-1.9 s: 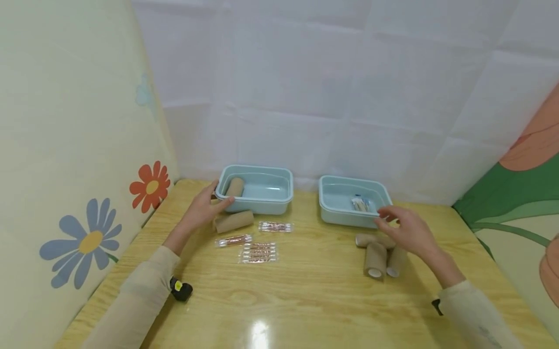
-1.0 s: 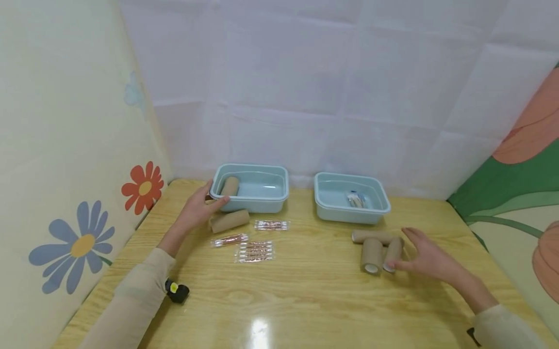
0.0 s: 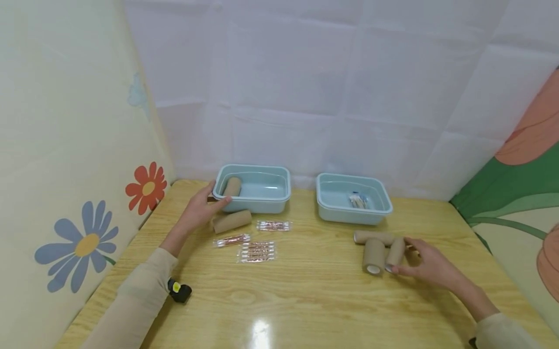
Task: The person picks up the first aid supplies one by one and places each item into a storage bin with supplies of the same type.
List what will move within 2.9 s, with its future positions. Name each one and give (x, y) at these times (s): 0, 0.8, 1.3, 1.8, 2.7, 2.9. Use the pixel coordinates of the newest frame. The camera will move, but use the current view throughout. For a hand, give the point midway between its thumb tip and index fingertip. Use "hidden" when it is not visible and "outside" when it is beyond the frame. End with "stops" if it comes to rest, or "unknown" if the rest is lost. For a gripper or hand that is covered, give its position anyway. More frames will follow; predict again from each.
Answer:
slim tan bandage roll: (395, 255) (397, 256) (406, 247) (411, 238) (389, 223) hidden
right hand: (378, 251) (378, 247) (389, 242) (395, 234) (371, 221) unknown

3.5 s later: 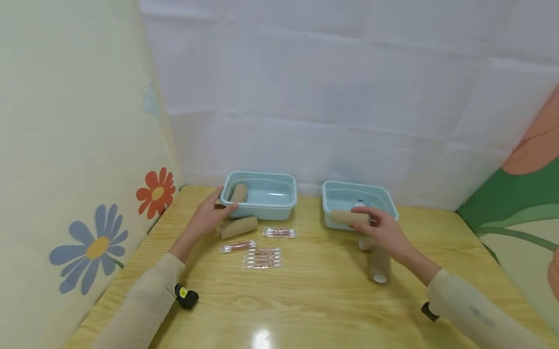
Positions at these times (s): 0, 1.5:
slim tan bandage roll: (350, 218) (298, 195)
right hand: (333, 216) (283, 194)

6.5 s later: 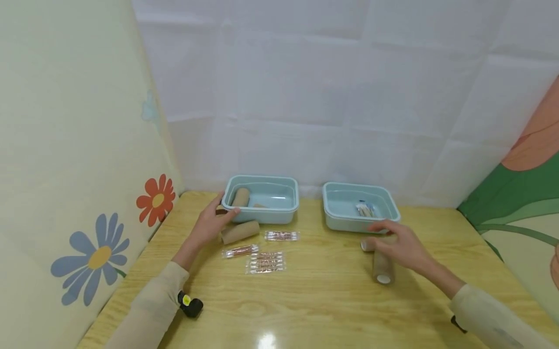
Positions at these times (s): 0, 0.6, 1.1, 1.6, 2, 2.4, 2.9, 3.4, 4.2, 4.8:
slim tan bandage roll: (378, 244) (378, 244) (378, 244) (380, 243) (381, 244) (380, 242) (388, 237) (388, 234) (363, 230) (335, 224)
right hand: (349, 234) (369, 240) (371, 243) (368, 241) (369, 241) (369, 240) (374, 235) (374, 231) (351, 226) (325, 222)

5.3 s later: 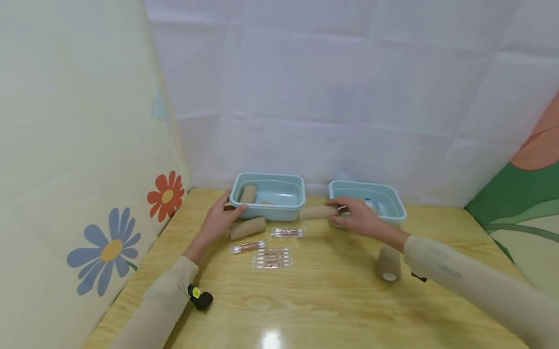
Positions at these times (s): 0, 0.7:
slim tan bandage roll: (318, 212) (302, 198)
right hand: (309, 211) (291, 200)

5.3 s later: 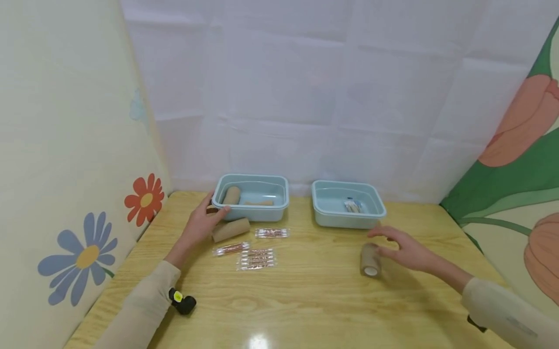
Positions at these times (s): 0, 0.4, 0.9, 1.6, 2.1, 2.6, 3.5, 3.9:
thick tan bandage roll: (370, 260) (370, 260) (370, 260) (374, 263) (369, 255) (362, 242) (326, 214) (306, 202)
right hand: (351, 241) (356, 245) (354, 252) (356, 259) (348, 252) (340, 240) (305, 213) (287, 202)

